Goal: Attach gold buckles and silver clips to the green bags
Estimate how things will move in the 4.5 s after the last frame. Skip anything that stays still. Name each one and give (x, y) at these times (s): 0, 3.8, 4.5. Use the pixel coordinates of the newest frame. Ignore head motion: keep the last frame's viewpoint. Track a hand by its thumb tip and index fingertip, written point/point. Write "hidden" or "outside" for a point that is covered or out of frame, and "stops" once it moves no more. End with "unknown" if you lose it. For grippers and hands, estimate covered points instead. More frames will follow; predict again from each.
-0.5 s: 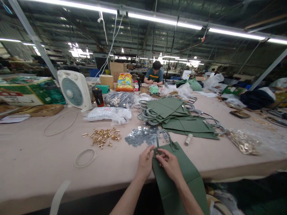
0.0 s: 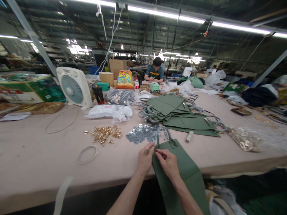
green bag panel with handle: (180, 179) (178, 169) (174, 176)
right hand: (157, 152)/(155, 151) (129, 128)/(129, 120) (171, 148)/(169, 143)

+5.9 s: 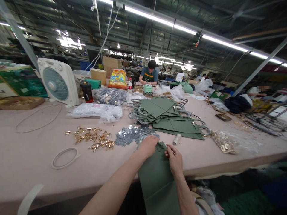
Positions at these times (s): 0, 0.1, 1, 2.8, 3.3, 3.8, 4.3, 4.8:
green bag panel with handle: (159, 181) (160, 180) (162, 179) (149, 171) stops
left hand: (155, 144)/(161, 143) (158, 145)/(162, 145) (161, 153)/(154, 144) (155, 162)/(156, 157) (153, 161)/(154, 157) (153, 161)/(154, 157) (153, 162)/(153, 157) (154, 163)/(153, 159)
right hand: (168, 147)/(166, 145) (168, 147)/(166, 145) (165, 146)/(164, 146) (114, 137)/(110, 137) (114, 141)/(108, 141) (107, 142)/(110, 145) (110, 143)/(107, 145) (109, 140)/(108, 140)

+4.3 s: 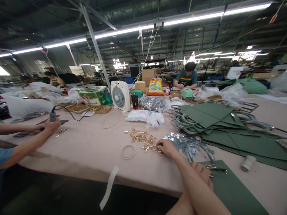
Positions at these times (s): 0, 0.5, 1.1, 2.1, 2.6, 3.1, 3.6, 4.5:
thin white tape roll: (128, 151) (128, 151) (128, 151) (128, 151) (148, 161) (171, 165) (168, 164) (164, 167)
gold buckle: (157, 146) (157, 143) (161, 138) (176, 165) (178, 168) stops
left hand: (212, 183)/(211, 176) (215, 185)/(212, 178) (215, 185)/(212, 178) (152, 168)/(154, 163) (152, 169)/(153, 168) (176, 175)/(178, 173) (175, 172)/(179, 165) (176, 173)/(180, 176)
right hand: (159, 147)/(157, 148) (158, 144)/(158, 144) (161, 137)/(162, 135) (179, 168)/(175, 165) (189, 166)/(187, 161) (183, 174)/(180, 167) (183, 175)/(181, 174) (181, 174)/(178, 176)

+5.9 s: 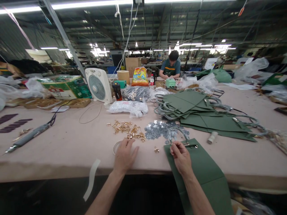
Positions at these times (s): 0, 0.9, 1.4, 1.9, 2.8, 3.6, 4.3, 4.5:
gold buckle: (157, 150) (171, 150) (171, 148) (169, 150) (170, 150) (169, 149) stops
left hand: (138, 147)/(137, 140) (173, 153)/(171, 150) (172, 153)/(172, 153) (171, 153)/(170, 150) (170, 153)/(167, 149) (167, 149)/(167, 149) stops
right hand: (173, 145)/(173, 144) (176, 146)/(174, 143) (174, 147)/(172, 146) (173, 147)/(170, 145) (173, 149)/(173, 148) (172, 150)/(168, 146) (169, 150)/(166, 150) (169, 149)/(166, 147)

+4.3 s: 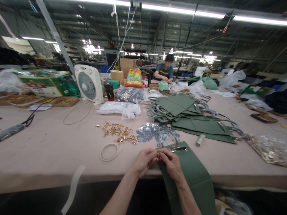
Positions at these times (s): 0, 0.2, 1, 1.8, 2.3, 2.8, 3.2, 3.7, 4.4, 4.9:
gold buckle: (158, 154) (158, 152) (172, 162) (188, 190) (193, 199) (199, 206) (197, 203) (191, 200) (180, 148) (181, 148)
left hand: (157, 152)/(158, 154) (159, 153)/(157, 153) (175, 170)/(174, 161) (186, 196)/(195, 186) (196, 206)/(199, 196) (199, 214)/(205, 202) (197, 211)/(204, 199) (188, 206)/(196, 195) (165, 147)/(163, 144) (169, 147)/(168, 145)
right hand: (160, 153)/(157, 153) (160, 152)/(157, 151) (176, 167)/(173, 162) (193, 193)/(193, 194) (200, 204)/(199, 207) (203, 202)/(200, 206) (202, 199)/(197, 199) (197, 198)/(186, 187) (181, 149)/(179, 146) (184, 150)/(181, 147)

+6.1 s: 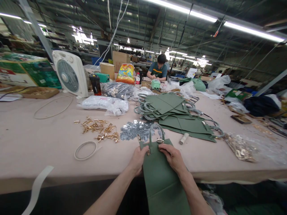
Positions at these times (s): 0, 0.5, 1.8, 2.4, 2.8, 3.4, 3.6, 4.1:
right hand: (162, 150)/(158, 147) (163, 151)/(158, 148) (161, 152)/(155, 149) (160, 152)/(155, 148) (164, 152)/(158, 147) (163, 153)/(156, 150) (164, 154)/(159, 146) (176, 151)/(175, 146)

